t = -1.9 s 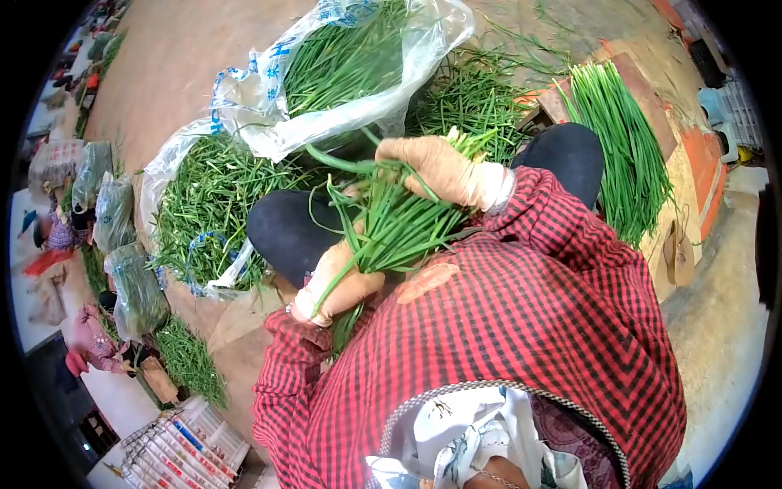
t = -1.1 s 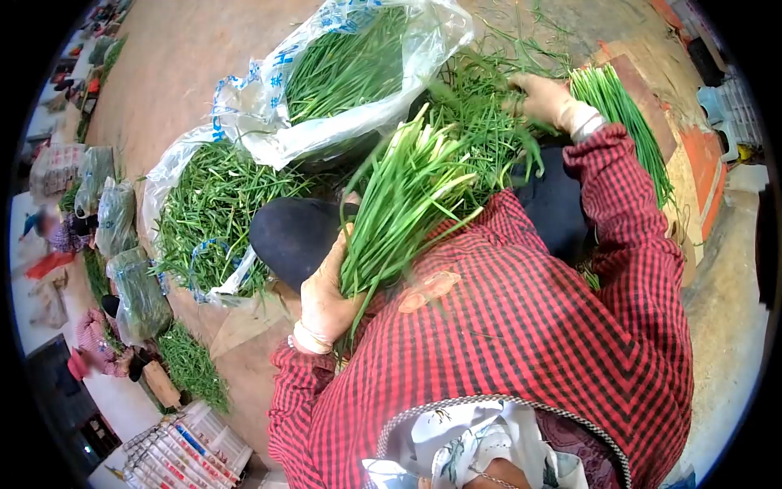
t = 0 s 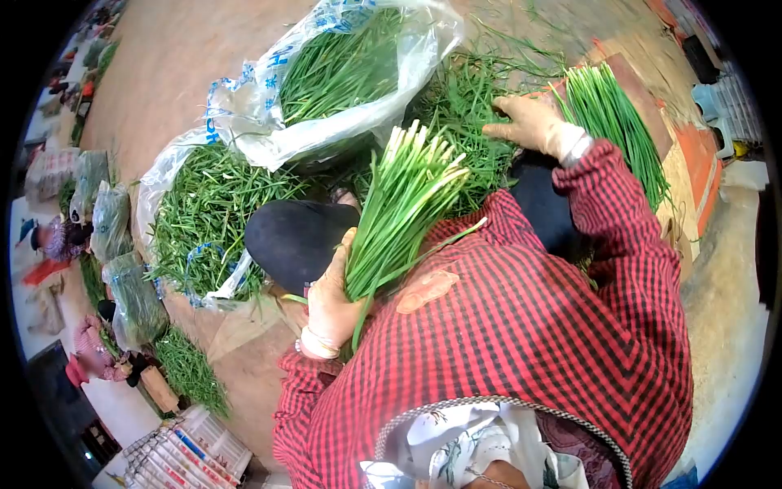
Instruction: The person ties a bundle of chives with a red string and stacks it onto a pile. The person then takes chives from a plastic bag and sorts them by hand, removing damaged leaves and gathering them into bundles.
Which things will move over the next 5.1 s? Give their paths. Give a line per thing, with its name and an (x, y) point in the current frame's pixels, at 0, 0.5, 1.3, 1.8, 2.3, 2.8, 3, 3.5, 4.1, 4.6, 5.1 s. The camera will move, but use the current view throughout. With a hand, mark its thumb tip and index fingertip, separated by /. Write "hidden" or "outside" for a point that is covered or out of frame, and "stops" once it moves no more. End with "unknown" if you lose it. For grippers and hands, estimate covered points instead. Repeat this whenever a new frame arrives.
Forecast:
bunch of green chives: (397, 214) (389, 205) (408, 212) (399, 212) (399, 234) (417, 213) (427, 222) (427, 213) (425, 219) (413, 220) (407, 222)
left hand: (363, 289)/(349, 231) (357, 281)/(337, 226) (370, 286)/(359, 230) (350, 290)/(353, 230) (357, 280)/(373, 222) (357, 274)/(378, 216) (366, 283)/(394, 222) (353, 279)/(376, 225) (349, 284)/(372, 228) (339, 287)/(359, 232) (337, 282)/(351, 235)
right hand: (483, 121)/(494, 105) (443, 147)/(445, 148) (492, 76)/(487, 88) (479, 81)/(475, 105) (381, 218)/(392, 225) (466, 114)/(469, 86) (426, 168)/(438, 157) (523, 77)/(514, 86) (493, 165)/(492, 159) (464, 162)/(467, 154) (507, 94)/(503, 89)

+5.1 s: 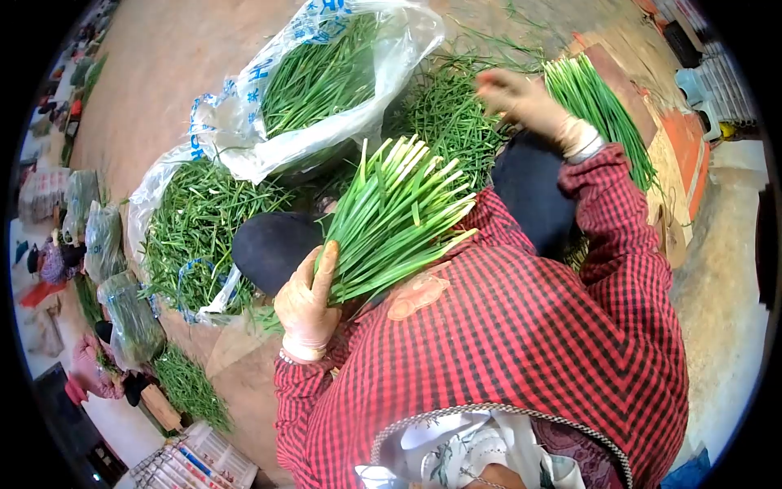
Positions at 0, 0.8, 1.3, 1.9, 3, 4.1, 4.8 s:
bunch of green chives: (389, 226) (394, 229) (413, 188) (353, 186) (378, 219) (377, 211) (387, 219)
left hand: (324, 290)/(333, 243) (331, 286)/(345, 233) (368, 255)/(349, 204) (352, 257)/(361, 228) (361, 295)/(364, 269) (366, 284)/(360, 251) (366, 295)/(363, 259)
right hand: (481, 91)/(479, 87) (396, 193)/(390, 172) (355, 306)/(346, 294) (474, 90)/(464, 77) (407, 168)/(386, 149) (425, 102)/(418, 89) (474, 42)/(476, 25)

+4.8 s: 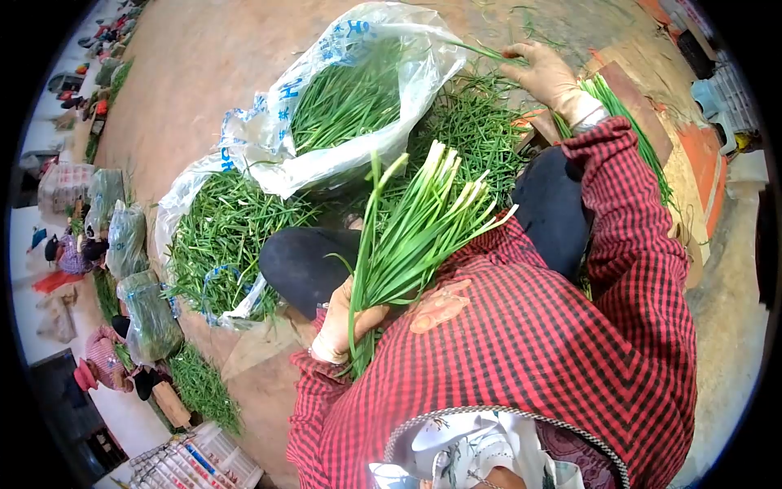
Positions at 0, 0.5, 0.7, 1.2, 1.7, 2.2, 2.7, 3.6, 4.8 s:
bunch of green chives: (409, 238) (418, 239) (419, 240) (385, 214) (401, 222) (413, 224) (425, 120) (450, 189) (452, 190)
left hand: (386, 309)/(385, 275) (393, 308)/(393, 269) (392, 303)/(392, 273) (370, 292)/(396, 264) (385, 303)/(407, 270) (391, 309)/(411, 274) (433, 208)/(389, 150) (369, 153)/(380, 116) (376, 166)/(375, 150)
right hand: (492, 69)/(493, 51) (428, 160)/(426, 153) (450, 114)/(449, 104) (434, 148)/(427, 130) (456, 142)/(433, 112) (485, 97)/(478, 95) (420, 155)/(399, 142) (468, 206)/(432, 180) (473, 209)/(443, 207)

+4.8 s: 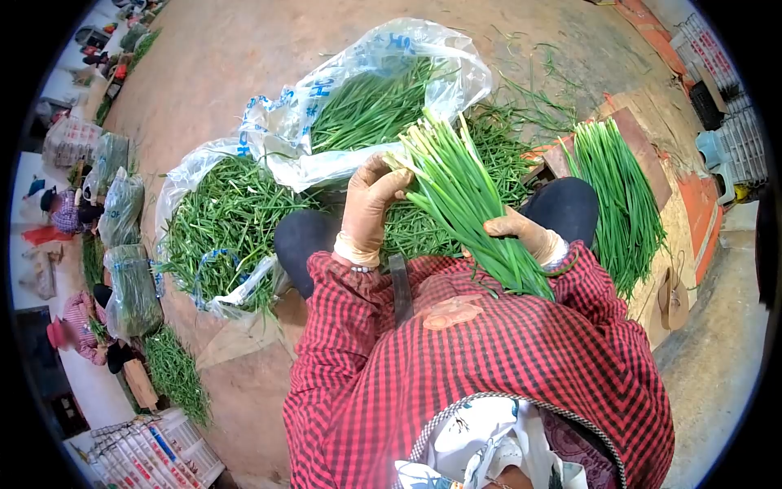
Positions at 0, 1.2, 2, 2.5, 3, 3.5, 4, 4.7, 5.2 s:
bunch of green chives: (470, 205) (454, 229) (431, 199) (328, 158) (348, 168) (405, 169) (582, 161) (657, 225) (674, 243)
left hand: (404, 172)/(405, 157) (399, 179)/(417, 153) (358, 110)/(362, 90) (227, 113)/(224, 90) (291, 110)/(287, 89) (401, 112)/(399, 90) (576, 88)/(556, 48) (569, 147)/(566, 123) (639, 181)/(636, 180)
right hand: (488, 225)/(458, 221) (466, 265)/(441, 238) (416, 187)/(412, 104) (477, 116)/(468, 87) (402, 199)/(401, 180) (484, 197)/(480, 118) (584, 130)/(579, 99) (707, 212)/(695, 171) (701, 227)/(684, 183)

